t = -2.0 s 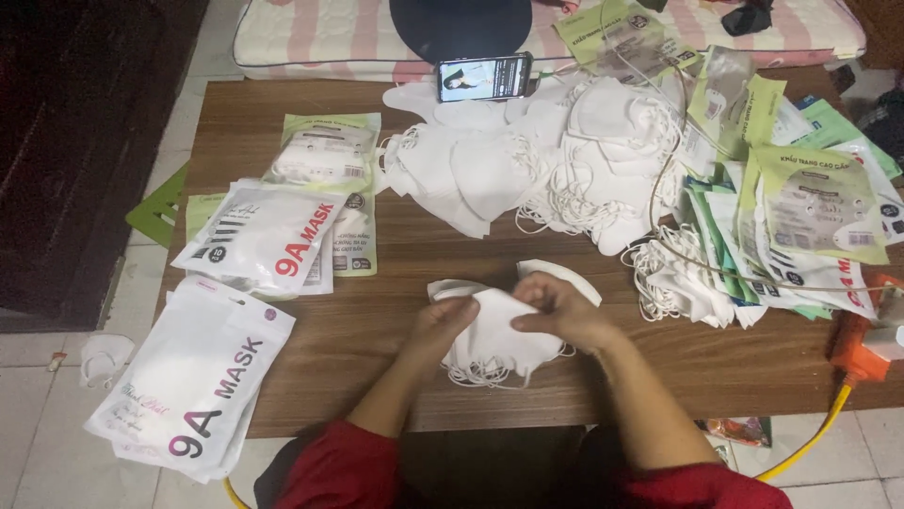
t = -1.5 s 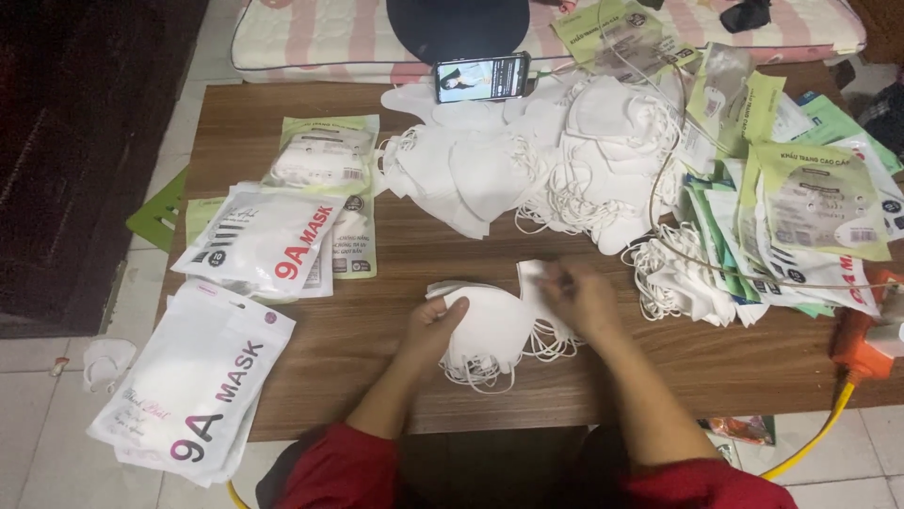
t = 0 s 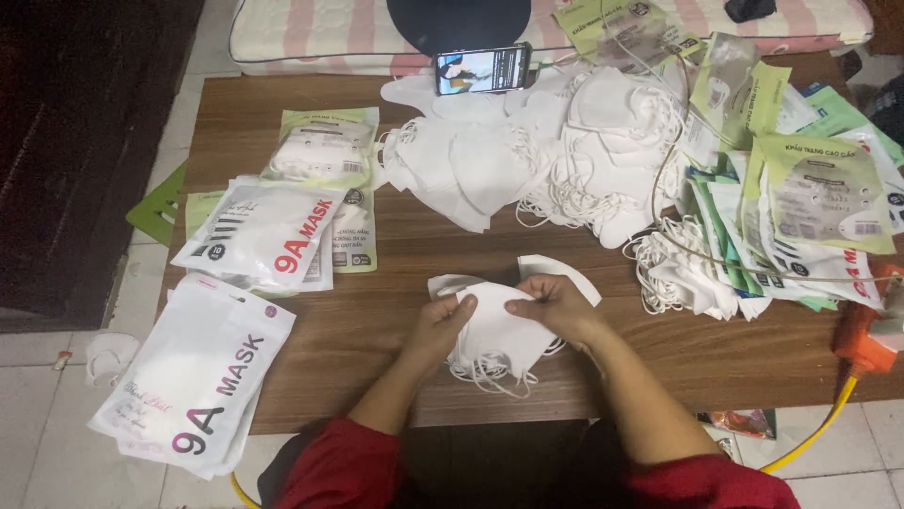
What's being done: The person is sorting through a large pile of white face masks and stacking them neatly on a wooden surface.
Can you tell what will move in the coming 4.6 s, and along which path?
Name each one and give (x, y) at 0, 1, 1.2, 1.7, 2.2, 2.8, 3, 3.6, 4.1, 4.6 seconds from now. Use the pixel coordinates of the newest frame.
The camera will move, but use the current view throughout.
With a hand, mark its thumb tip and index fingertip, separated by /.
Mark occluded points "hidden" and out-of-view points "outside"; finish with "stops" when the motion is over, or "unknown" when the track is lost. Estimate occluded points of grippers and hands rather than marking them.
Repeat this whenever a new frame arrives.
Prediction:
white face mask: hidden (550, 288) (550, 288) (575, 271) (505, 319) hidden hidden hidden hidden hidden
white face mask: hidden hidden hidden hidden (551, 275) (551, 275) (551, 289) (570, 262) (509, 306) hidden
right hand: (509, 309)/(515, 303) (557, 293)/(571, 267) (556, 293)/(566, 272) (592, 264)/(599, 254) (517, 305)/(525, 299) (529, 281)/(533, 276) (565, 278)/(575, 264) (588, 264)/(594, 253) (525, 293)/(532, 286) (510, 305)/(516, 299)

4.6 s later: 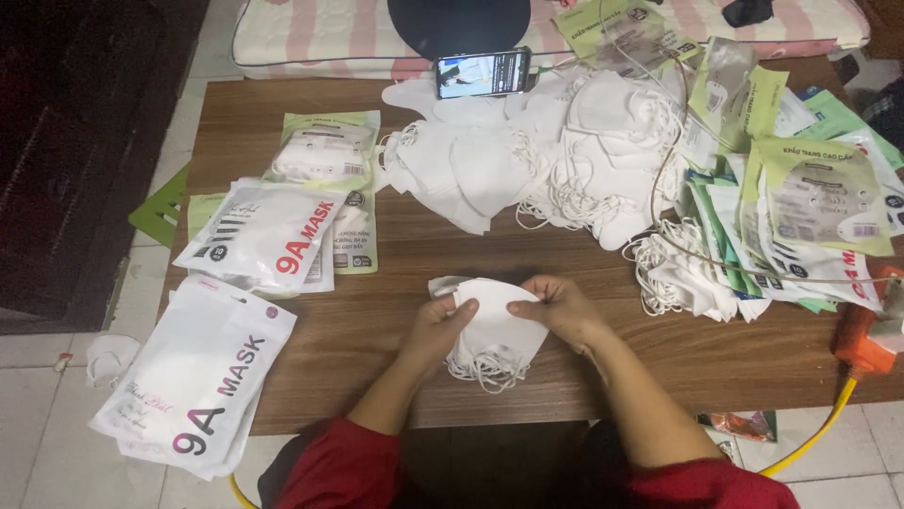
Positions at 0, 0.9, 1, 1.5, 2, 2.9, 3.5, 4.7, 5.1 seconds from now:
stack of white face masks: (494, 328) (463, 303) (478, 312) (486, 322) stops
white face mask: hidden hidden hidden hidden hidden (561, 274) (559, 276) (544, 287) (507, 307)
left hand: (472, 303)/(476, 302) (428, 282)/(434, 285) (451, 290)/(455, 294) (468, 299)/(464, 297) (468, 294)/(472, 293) stops
right hand: (510, 307)/(516, 301) (535, 299)/(542, 296) (563, 292)/(564, 280) (567, 291)/(583, 249) (573, 286)/(581, 256) (572, 289)/(582, 257) (576, 288)/(584, 257) (557, 292)/(562, 260) (519, 312)/(525, 286)

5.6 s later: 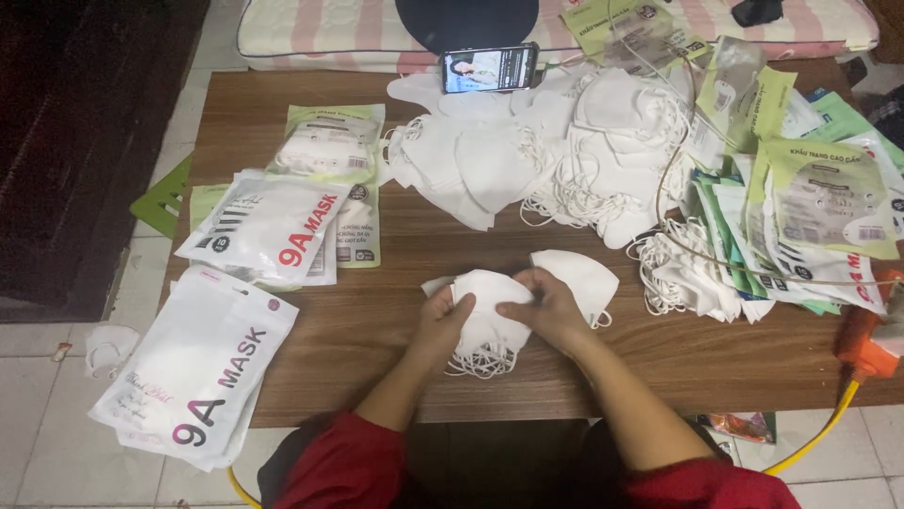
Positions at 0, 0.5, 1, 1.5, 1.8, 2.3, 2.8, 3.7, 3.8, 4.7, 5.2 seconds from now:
white face mask: hidden hidden (561, 278) (566, 290) (506, 317) hidden hidden hidden hidden hidden hidden
white face mask: hidden hidden hidden hidden hidden hidden (563, 281) (529, 301) (513, 309) hidden hidden
left hand: (468, 299)/(473, 292) (483, 311)/(492, 295) (474, 301)/(478, 287) (476, 294)/(479, 290) (484, 302)/(487, 301) (476, 300)/(476, 300) (472, 297)/(474, 298) (466, 292)/(471, 295) (466, 293)/(471, 296) (467, 293)/(476, 297) (469, 293)/(477, 300)
right hand: (495, 311)/(511, 286) (508, 301)/(509, 279) (561, 287)/(580, 248) (578, 277)/(580, 266) (521, 302)/(522, 291) (528, 291)/(531, 277) (580, 282)/(589, 257) (546, 292)/(551, 285) (531, 297)/(537, 289) (557, 280)/(563, 272) (572, 281)/(586, 260)

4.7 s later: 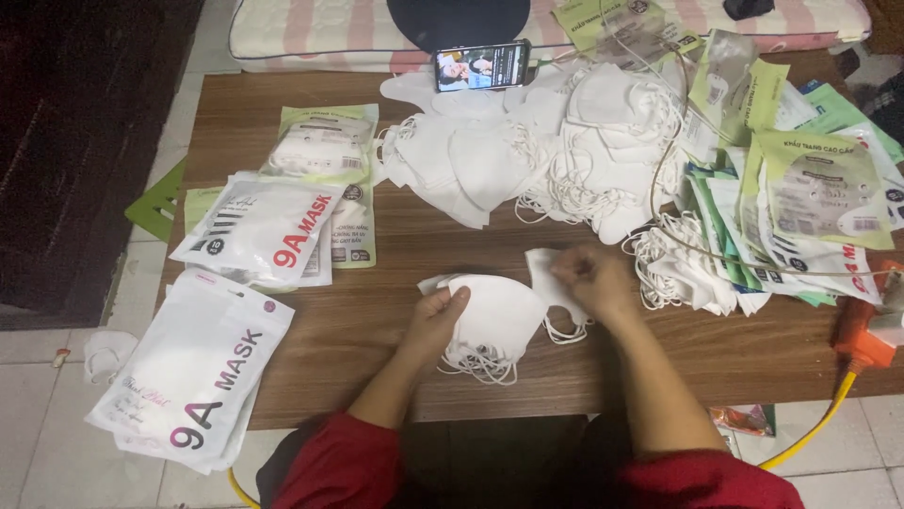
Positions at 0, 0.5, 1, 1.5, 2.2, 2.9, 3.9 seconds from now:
white face mask: hidden (560, 281) (560, 280) (567, 273) (505, 314) hidden hidden
right hand: (554, 278)/(560, 269) (570, 278)/(583, 257) (577, 273)/(580, 259) (592, 258)/(586, 246) (522, 295)/(526, 292) (552, 269)/(562, 257) (597, 255)/(604, 248)

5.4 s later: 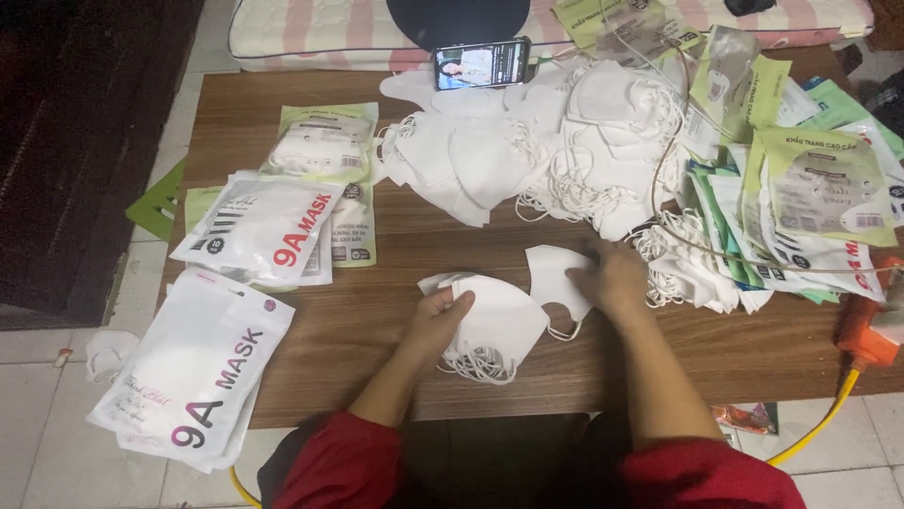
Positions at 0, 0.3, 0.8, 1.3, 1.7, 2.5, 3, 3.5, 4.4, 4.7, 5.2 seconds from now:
stack of white face masks: (493, 322) (487, 321) (475, 319) (494, 317) (482, 310) (376, 240) (425, 268) (473, 296) (481, 306) (498, 321) (497, 321)
thick pile of white face masks: hidden hidden hidden hidden hidden (438, 325) (548, 271) (580, 275) stops
white face mask: (558, 279) (558, 281) (536, 295) (502, 307) hidden hidden hidden hidden hidden hidden hidden
white face mask: hidden hidden hidden hidden hidden hidden hidden (572, 269) (545, 313) (514, 319) hidden
left hand: (468, 296)/(469, 295) (467, 296)/(466, 292) (462, 288)/(469, 286) (465, 292)/(472, 287) (455, 287)/(462, 284) (332, 247)/(338, 231) (384, 256)/(386, 246) (438, 276)/(439, 269) (464, 288)/(468, 280) (475, 294)/(483, 288) (479, 301)/(484, 292)
right hand: (574, 275)/(590, 249) (574, 276)/(582, 262) (549, 278)/(556, 268) (513, 291)/(522, 285) (507, 292)/(525, 275) (445, 392)/(431, 361) (528, 293)/(540, 283) (574, 279)/(585, 241) (545, 305)/(552, 286) (505, 316)/(517, 302) (496, 312)/(512, 281)

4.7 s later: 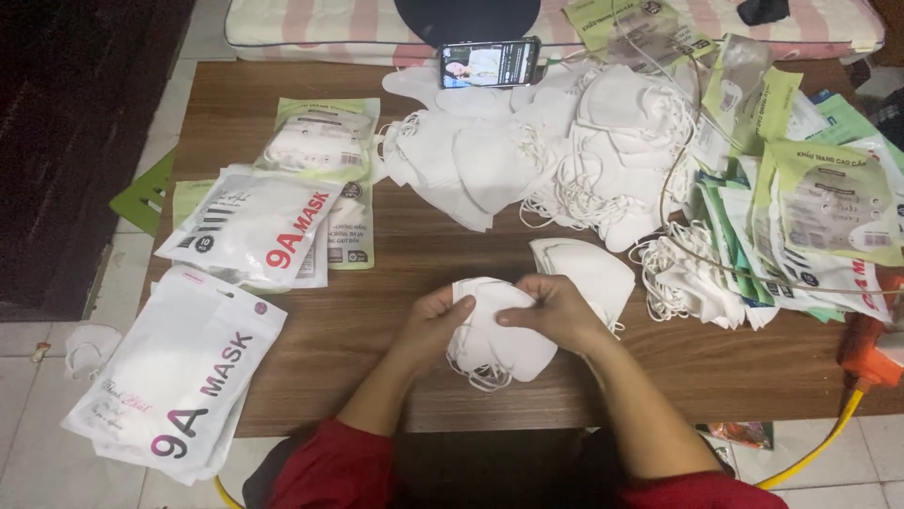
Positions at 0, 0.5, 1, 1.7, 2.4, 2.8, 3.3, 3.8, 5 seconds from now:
stack of white face masks: (492, 329) (491, 329) (496, 324) (483, 316) (491, 338) (475, 321) (479, 324) (475, 321) (482, 324)
left hand: (470, 301)/(477, 294) (473, 309)/(478, 298) (474, 318)/(486, 298) (470, 305)/(473, 286) (482, 313)/(476, 299) (466, 294)/(456, 290) (459, 293)/(456, 290) (463, 292)/(456, 289) (468, 298)/(473, 300)
right hand: (499, 324)/(512, 311) (490, 320)/(508, 289) (506, 311)/(509, 292) (565, 291)/(583, 242) (489, 337)/(501, 309) (554, 277)/(561, 260) (573, 290)/(583, 254) (579, 269)/(576, 248) (555, 283)/(559, 266)

